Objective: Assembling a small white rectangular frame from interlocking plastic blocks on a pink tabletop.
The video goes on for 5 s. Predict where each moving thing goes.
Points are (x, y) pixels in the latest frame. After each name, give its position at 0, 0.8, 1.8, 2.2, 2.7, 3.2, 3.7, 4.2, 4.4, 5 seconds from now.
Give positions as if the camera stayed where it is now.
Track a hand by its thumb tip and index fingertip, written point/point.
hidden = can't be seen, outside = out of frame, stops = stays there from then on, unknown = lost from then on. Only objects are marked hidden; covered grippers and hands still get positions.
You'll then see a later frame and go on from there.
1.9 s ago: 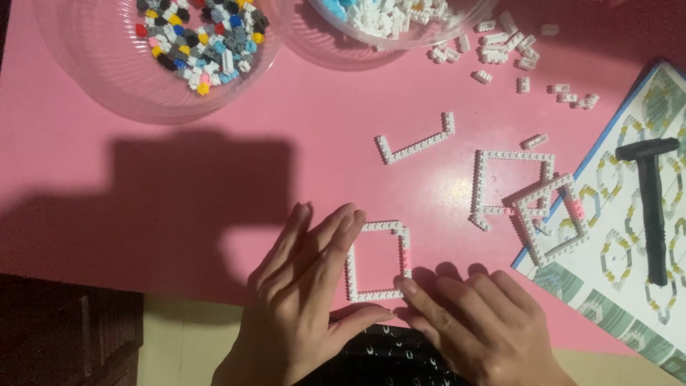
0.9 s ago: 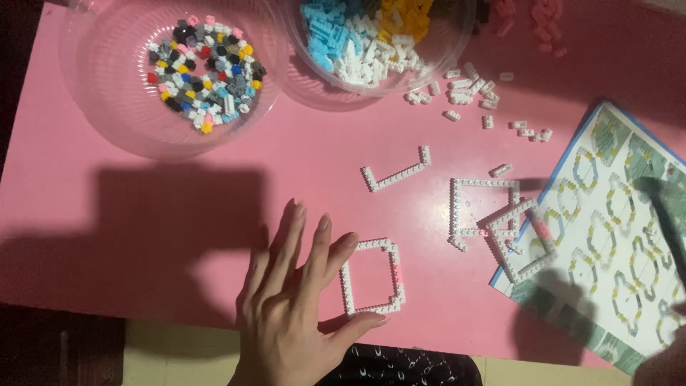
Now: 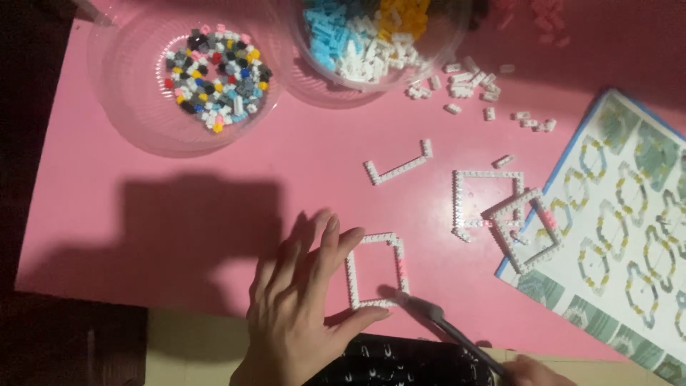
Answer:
white rectangular block frame with pink section: (377, 271) outside (440, 267) (412, 290) (405, 279) (399, 274) (398, 275) (387, 277) (392, 276) (393, 271)
small black plastic hammer: (510, 269) (624, 247) stops
small white block: (461, 235) (461, 235) (461, 235) (461, 235) (461, 235) (455, 236) (444, 248) (372, 249) (406, 236) (481, 254)
left hand: (393, 309)/(338, 226) outside/(423, 250) (430, 313)/(357, 240) (394, 291)/(381, 262) (407, 258)/(425, 195) (403, 292)/(364, 215) (392, 305)/(334, 220) (393, 308)/(334, 215) (393, 310)/(332, 214) (394, 297)/(337, 223)

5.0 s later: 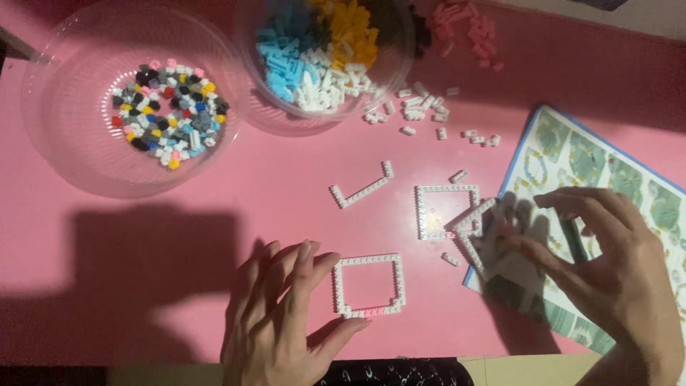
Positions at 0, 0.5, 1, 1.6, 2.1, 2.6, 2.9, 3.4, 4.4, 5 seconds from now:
white rectangular block frame with pink section: (486, 237) (500, 249) (390, 320) (380, 318) (376, 316) (393, 325) (388, 315) (371, 310) (382, 288) (446, 305)
left hand: (371, 312)/(309, 246) (379, 313)/(347, 254) (372, 301)/(365, 270) (391, 307)/(389, 299) (384, 304)/(377, 299) (398, 330)/(328, 285) (390, 311)/(375, 289) (366, 290)/(316, 251) (390, 266)/(374, 252) (434, 360)/(422, 332)
right hand: (516, 243)/(537, 204) (484, 288)/(523, 228) (379, 362)/(425, 300) (409, 303)/(410, 299) (410, 299)/(409, 296) (428, 331)/(426, 312) (417, 314)/(411, 296) (409, 321)/(410, 285) (412, 268)/(409, 265) (440, 339)/(453, 336)

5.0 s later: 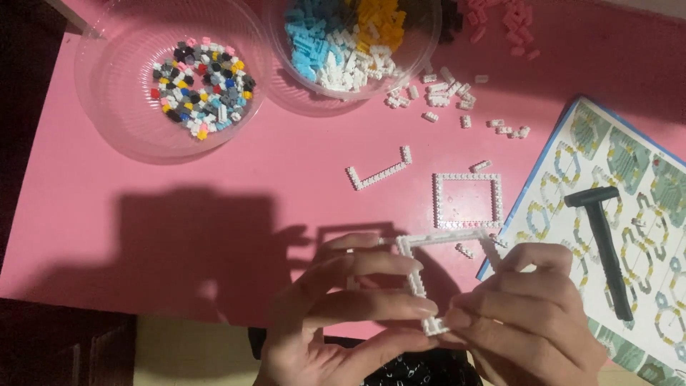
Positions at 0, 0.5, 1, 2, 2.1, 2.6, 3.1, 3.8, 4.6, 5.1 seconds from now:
white rectangular block frame with pink section: (452, 282) (442, 303) (430, 267) (390, 289) (387, 282) (388, 270) (428, 258) (409, 295) (369, 285) (377, 302)
small white block: hidden hidden (373, 203) (371, 187) stops
white and pink block strip: hidden hidden hidden hidden hidden hidden hidden hidden (410, 300) (440, 240)
left hand: (434, 334)/(423, 302) (425, 291)/(415, 291) (372, 203)/(360, 193) (393, 328)/(342, 233) (392, 315)/(336, 219) (397, 304)/(344, 217) (396, 288)/(335, 197) (381, 264)/(364, 218) (368, 243)/(364, 231) (374, 258)/(344, 207)
right hand: (444, 318)/(458, 316) (441, 313)/(435, 300) (470, 267)/(465, 262) (422, 322)/(417, 328) (419, 321)/(414, 321) (424, 310)/(438, 284) (433, 284)/(425, 281) (450, 297)/(434, 273) (413, 291)/(408, 304) (439, 280)/(443, 256)

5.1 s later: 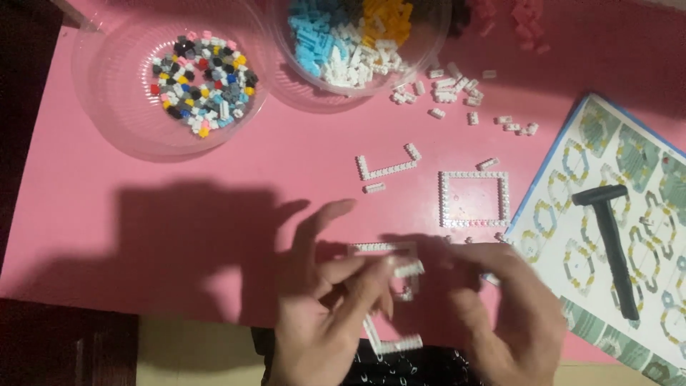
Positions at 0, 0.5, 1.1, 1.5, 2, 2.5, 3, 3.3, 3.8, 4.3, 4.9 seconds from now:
white rectangular block frame with pink section: (386, 308) (376, 318) (416, 324) (414, 353) (386, 265) (388, 265) (393, 264) (392, 265) (390, 265) (388, 265) (384, 268)
short white block piece: hidden (414, 334) (494, 199) stops
left hand: (383, 263)/(351, 209) (394, 298)/(338, 245) outside/(374, 274) outside/(373, 280) (371, 288)/(315, 198) (369, 285)/(317, 203) (374, 282)/(330, 199) (369, 282)/(330, 198) (363, 256)/(359, 239) (362, 249)/(363, 235) (355, 258)/(372, 240)
right hand: (448, 284)/(451, 260) (423, 324)/(430, 334) outside/(425, 274) (446, 379)/(409, 326) (410, 289)/(409, 235) (414, 291)/(409, 236) (419, 290)/(414, 238) (416, 293)/(413, 241) (415, 291)/(411, 241) (415, 267)/(412, 242) (374, 323)/(385, 247)

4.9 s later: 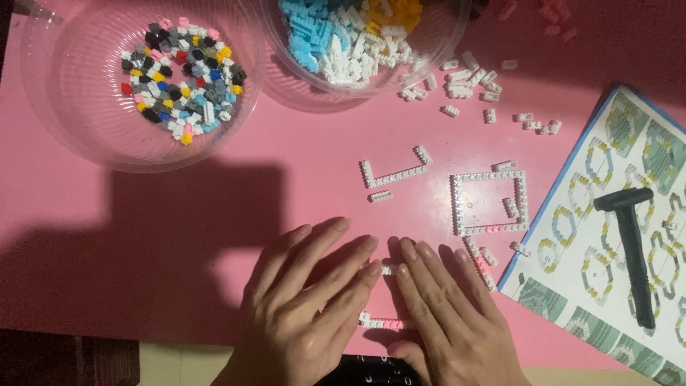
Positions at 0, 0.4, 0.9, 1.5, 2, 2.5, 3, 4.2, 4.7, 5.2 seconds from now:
white rectangular block frame with pink section: (392, 296) (392, 298) (393, 311) (399, 312) (395, 308) (392, 309) (393, 307) outside outside outside
white rectangular block frame with pink section: (392, 293) (392, 295) (397, 316) (422, 314) (398, 307) (394, 308) (394, 306) outside outside (444, 383)
left hand: (361, 287)/(379, 263) (374, 298)/(378, 263) (383, 315)/(376, 269) (415, 345)/(376, 268) (413, 344)/(369, 269) (407, 344)/(361, 271) (408, 343)/(373, 263) outside/(449, 374) outside/(437, 368) outside/(417, 366)
right hand: (381, 350)/(393, 267) (401, 341)/(407, 262) (405, 291)/(409, 278) (441, 319)/(448, 296) (422, 288)/(421, 284) (412, 294)/(415, 284) (415, 295)/(419, 283) outside/(449, 364) outside/(447, 360) outside/(449, 362)

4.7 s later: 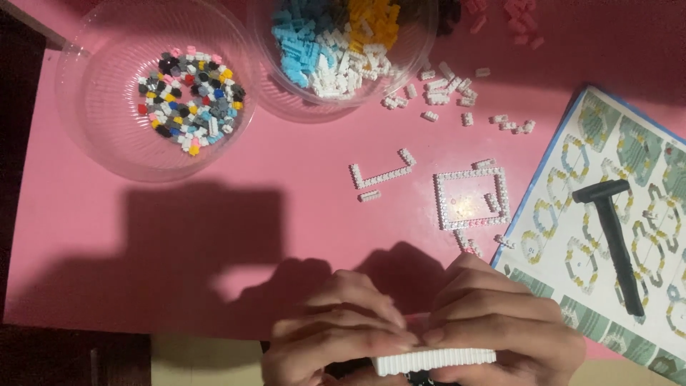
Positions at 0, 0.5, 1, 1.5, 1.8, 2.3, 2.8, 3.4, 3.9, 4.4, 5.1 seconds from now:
white rectangular block frame with pink section: (434, 358) (417, 355) (387, 337) (398, 342) (401, 340) (430, 326) (440, 338) (419, 329) (403, 295) (456, 321) (424, 325)
white rectangular block frame with pink section: (434, 352) (417, 348) (387, 331) (398, 335) (401, 333) (427, 321) (440, 332) (419, 322) (406, 296) (456, 316) (424, 320)
left hand: (408, 370)/(408, 333) (381, 361)/(394, 336) (345, 341)/(369, 310) (389, 321)/(387, 301) (394, 320)/(388, 310) (426, 356)/(409, 326) (445, 346)/(437, 330) (409, 321)/(407, 311) (369, 263)/(384, 257) (444, 367)/(422, 316) (423, 336)/(423, 339)
right hand: (435, 374)/(421, 330) (441, 379)/(424, 333) (421, 363)/(417, 318) (444, 368)/(427, 331) (427, 373)/(435, 325) (442, 307)/(428, 291) (448, 361)/(442, 319) (447, 370)/(445, 274) (423, 342)/(449, 297) (465, 350)/(474, 314) (430, 359)/(436, 318)

